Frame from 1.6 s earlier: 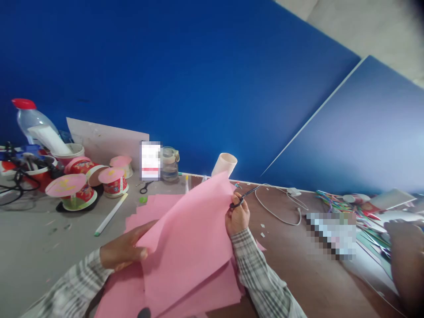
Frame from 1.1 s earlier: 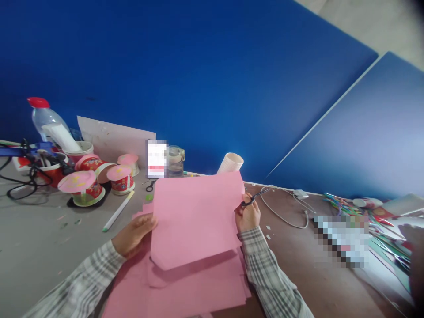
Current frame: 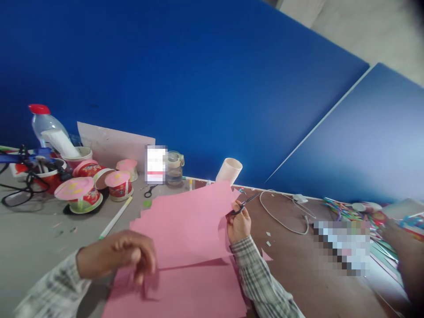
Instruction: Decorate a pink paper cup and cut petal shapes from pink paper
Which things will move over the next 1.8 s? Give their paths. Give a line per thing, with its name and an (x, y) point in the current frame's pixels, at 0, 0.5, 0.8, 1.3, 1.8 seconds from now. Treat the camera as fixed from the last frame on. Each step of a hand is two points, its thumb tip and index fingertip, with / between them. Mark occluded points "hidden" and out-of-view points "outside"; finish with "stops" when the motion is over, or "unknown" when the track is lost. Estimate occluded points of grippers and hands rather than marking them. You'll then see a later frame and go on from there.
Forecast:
pink paper sheet with curved cut edge: (188, 228) (175, 232) (166, 217) (155, 226) (152, 223)
black-handled scissors: (242, 206) (233, 209) (223, 212) (210, 225) (218, 219)
left hand: (142, 254)/(150, 266) (189, 299)/(202, 269) (173, 242)/(178, 237) (182, 253)/(184, 235) (170, 233)/(174, 222)
right hand: (235, 202)/(236, 203) (226, 206)/(227, 205) (213, 215)/(216, 210) (198, 230)/(202, 222) (206, 223)/(209, 223)

